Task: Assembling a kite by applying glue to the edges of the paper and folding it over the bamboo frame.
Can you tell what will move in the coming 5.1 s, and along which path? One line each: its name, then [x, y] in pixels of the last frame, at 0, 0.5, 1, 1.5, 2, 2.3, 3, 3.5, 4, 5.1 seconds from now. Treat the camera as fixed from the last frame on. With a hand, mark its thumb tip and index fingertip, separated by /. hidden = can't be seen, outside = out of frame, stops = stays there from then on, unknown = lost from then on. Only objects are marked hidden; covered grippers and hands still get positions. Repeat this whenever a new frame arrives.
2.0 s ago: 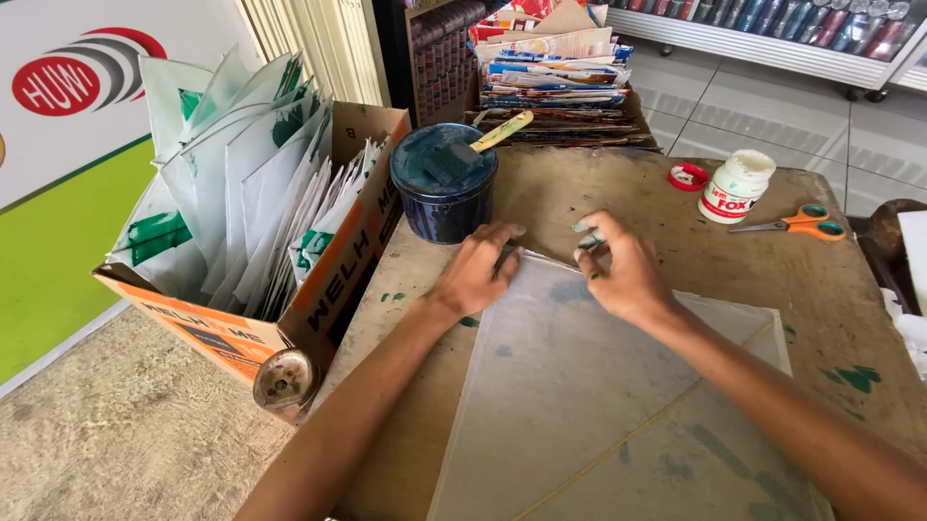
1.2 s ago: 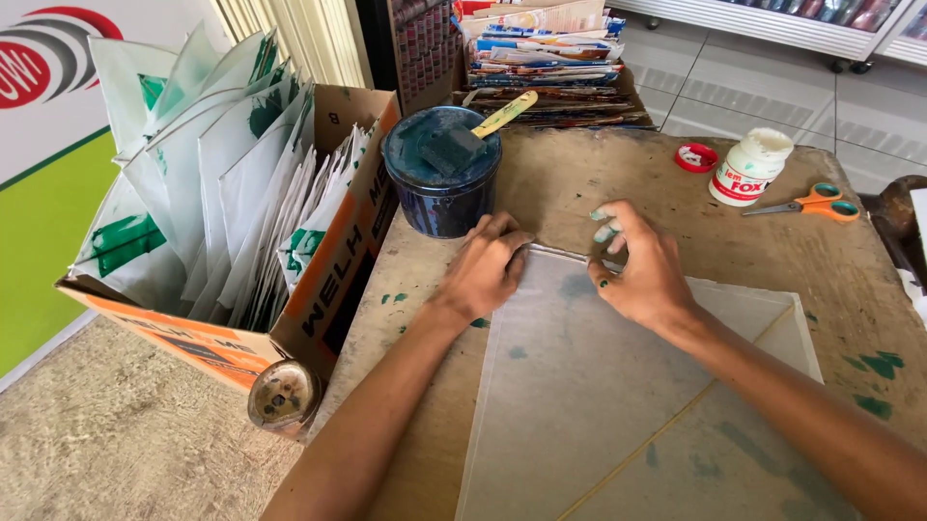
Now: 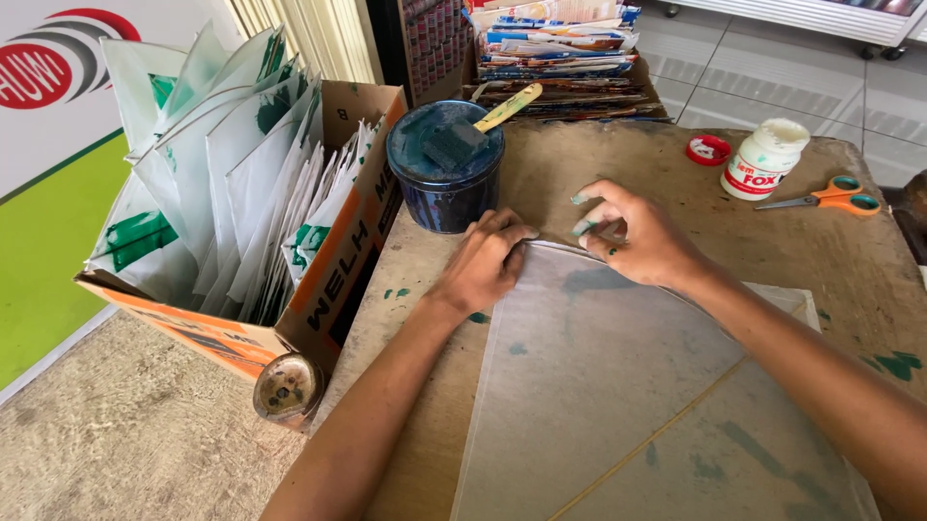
right hand: [585, 242]/[575, 196] [590, 253]/[576, 211] [576, 251]/[563, 214] [574, 256]/[560, 220] [578, 258]/[567, 219] [562, 267]/[553, 226] [543, 322]/[527, 267] [531, 462]/[492, 400] [590, 294]/[576, 232] [586, 257]/[576, 218]

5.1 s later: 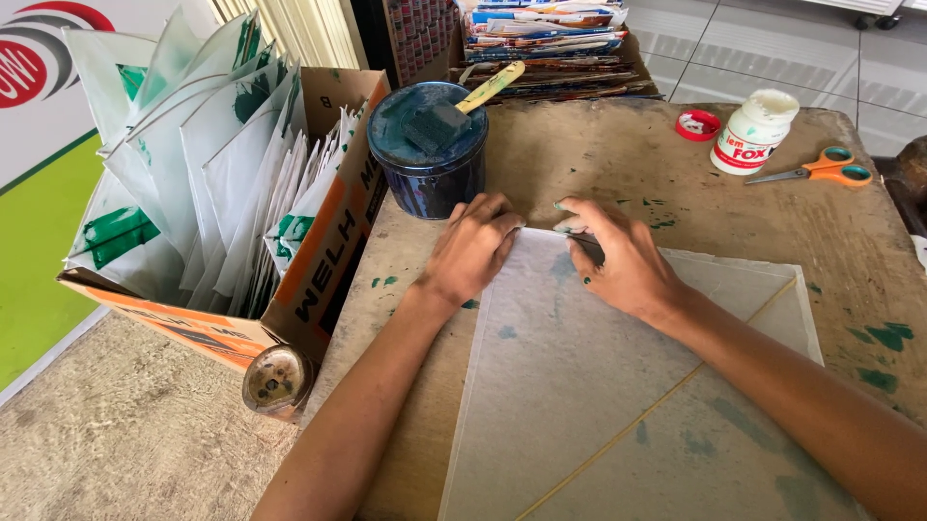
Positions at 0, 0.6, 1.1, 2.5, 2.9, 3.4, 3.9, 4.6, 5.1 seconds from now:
left hand: [510, 234]/[519, 232] [511, 233]/[522, 233] [510, 234]/[522, 235] [507, 238]/[508, 253] [487, 237]/[511, 215] [481, 236]/[502, 222] [481, 235]/[499, 225] [511, 262]/[539, 241] [507, 263]/[541, 239]

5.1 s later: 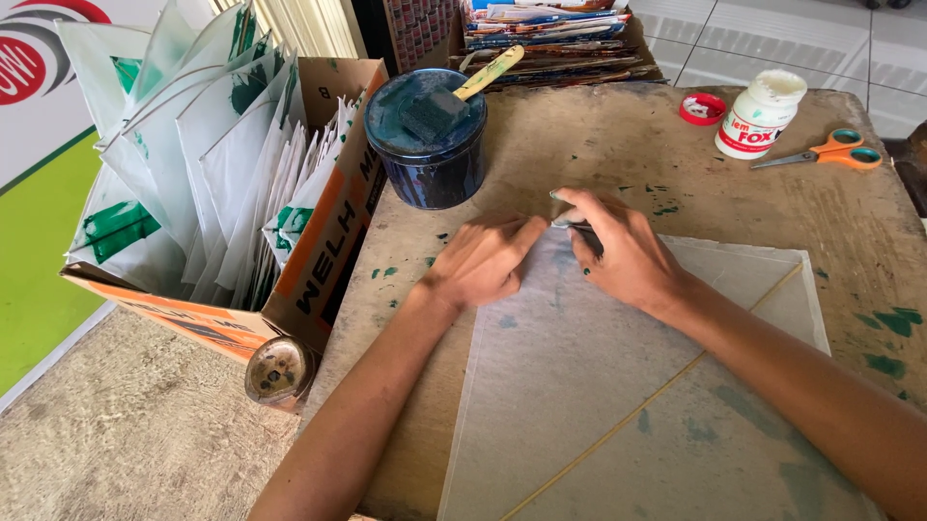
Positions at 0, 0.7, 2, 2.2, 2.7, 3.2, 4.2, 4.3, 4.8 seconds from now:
left hand: [507, 252]/[541, 227] [514, 244]/[547, 239] [521, 267]/[574, 244] [522, 266]/[573, 246] [523, 260]/[572, 241] [525, 259]/[574, 240] [582, 240]/[588, 216] [581, 237]/[589, 218] [582, 237]/[592, 223]
right hand: [573, 229]/[554, 188] [593, 226]/[563, 182] [618, 241]/[602, 184] [610, 238]/[596, 182] [607, 236]/[591, 184] [606, 238]/[591, 188] [622, 235]/[616, 184] stops

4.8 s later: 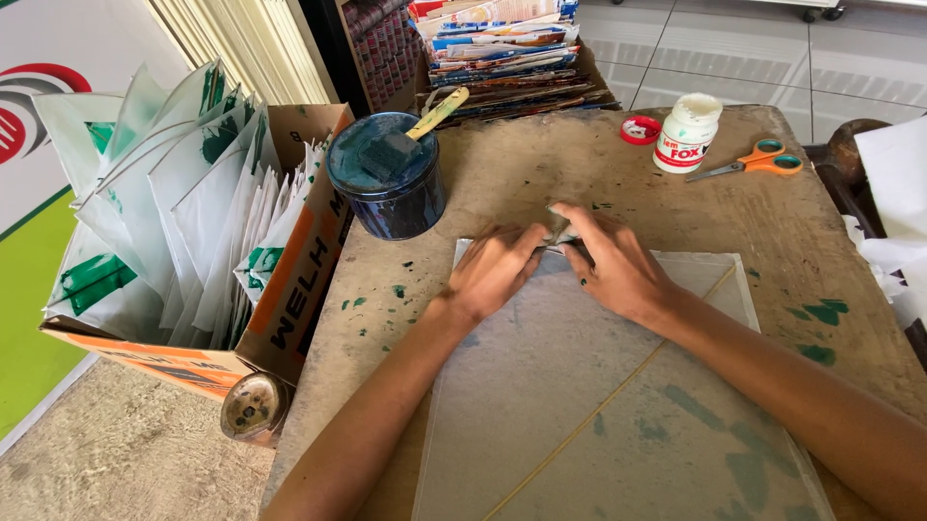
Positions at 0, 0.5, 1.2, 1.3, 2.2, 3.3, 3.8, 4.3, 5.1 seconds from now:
white paper kite with bamboo frame: [604, 382] [605, 383] [604, 382] [605, 382] [604, 382] [609, 401] [613, 410] [617, 405] [612, 416]
left hand: [535, 255]/[542, 242] [532, 257]/[540, 245] [537, 266]/[538, 252] [542, 266]/[538, 254] [534, 265]/[541, 258] [582, 291]/[583, 289] [627, 298]/[645, 297] [636, 293]/[653, 298] [681, 308]/[688, 317]
right hand: [567, 250]/[555, 208] [566, 251]/[554, 209] [565, 253]/[550, 209] [566, 255]/[552, 210] [565, 259]/[551, 210] [683, 209]/[696, 139] [777, 275]/[747, 199] [785, 296]/[748, 244] [744, 291]/[731, 249]

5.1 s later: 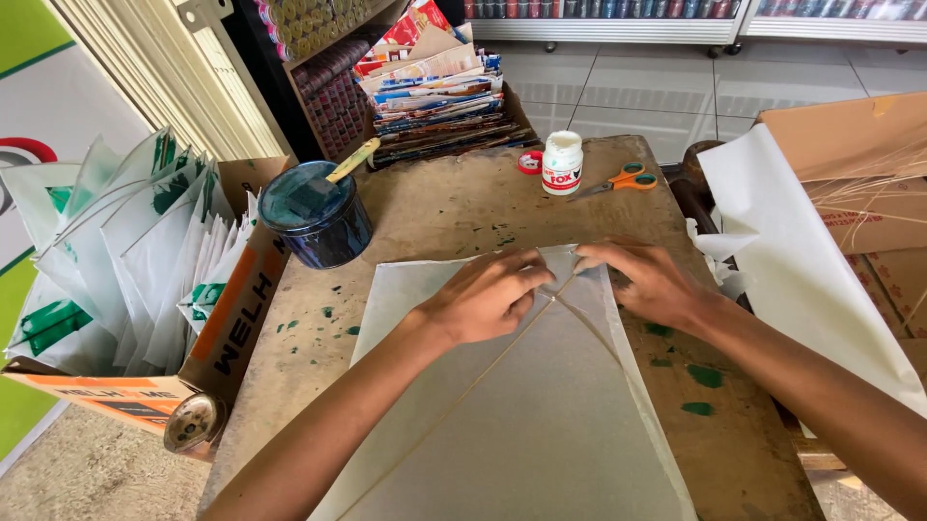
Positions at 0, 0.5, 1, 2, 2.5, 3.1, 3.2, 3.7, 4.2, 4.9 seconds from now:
white paper kite with bamboo frame: [490, 388] [494, 397] [482, 399] [453, 370] [504, 310] [505, 241] [524, 258] [450, 165] [455, 151] [439, 179]
left hand: [526, 292]/[533, 299] [579, 305]/[647, 302] [613, 313]/[626, 336] [673, 363]/[637, 350] [760, 381]/[707, 317] [810, 319]/[801, 246] [743, 282]/[801, 249] [686, 152]/[706, 177] [675, 215]/[806, 169] [528, 342]/[638, 263]
right hand: [595, 279]/[572, 246] [579, 296]/[569, 238] [584, 307]/[563, 242] [579, 306]/[574, 272] [593, 320]/[572, 283] [580, 316]/[569, 258] [579, 315]/[582, 246] [576, 309]/[568, 281] [578, 303]/[570, 266] [575, 308]/[576, 253]

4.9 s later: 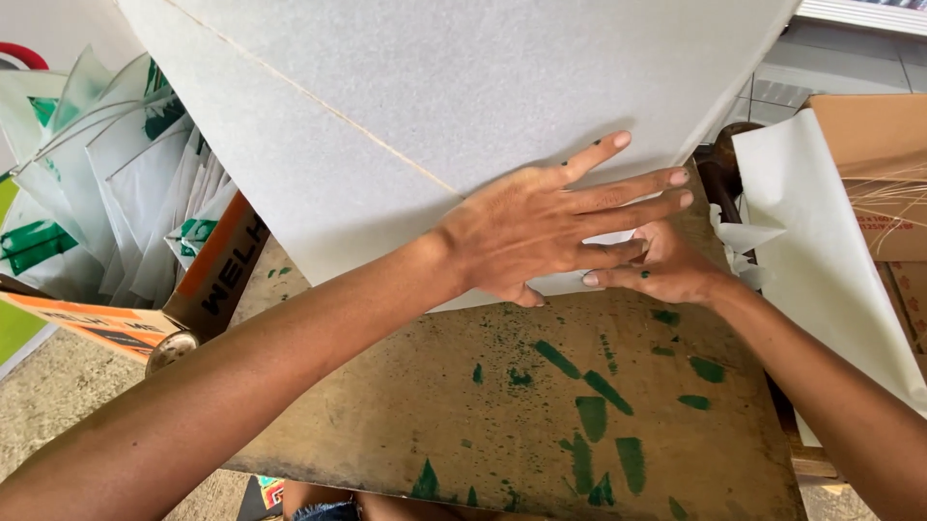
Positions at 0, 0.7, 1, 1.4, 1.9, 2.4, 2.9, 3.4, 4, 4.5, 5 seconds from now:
white paper kite with bamboo frame: [456, 123] [478, 138] [480, 150] [478, 156] [462, 157] [434, 170] [468, 176] [495, 197] [520, 218] [522, 224] [522, 227]
left hand: [533, 310]/[666, 238] [542, 297]/[572, 282] [536, 318]/[566, 296] [532, 324]/[558, 300] [520, 331]/[550, 303] [513, 344]/[543, 311] [521, 355]/[555, 323] [526, 368]/[563, 332] [528, 392]/[575, 339] [528, 397]/[575, 346] [527, 408]/[578, 346]
right hand: [586, 280]/[593, 223] [604, 294]/[591, 244] [607, 301]/[594, 251] [603, 298]/[595, 251] [598, 298]/[586, 244] [582, 303]/[570, 244] [597, 323]/[584, 256] [606, 339]/[592, 270] [622, 360]/[598, 276] [626, 364]/[602, 278] [628, 368]/[604, 288]

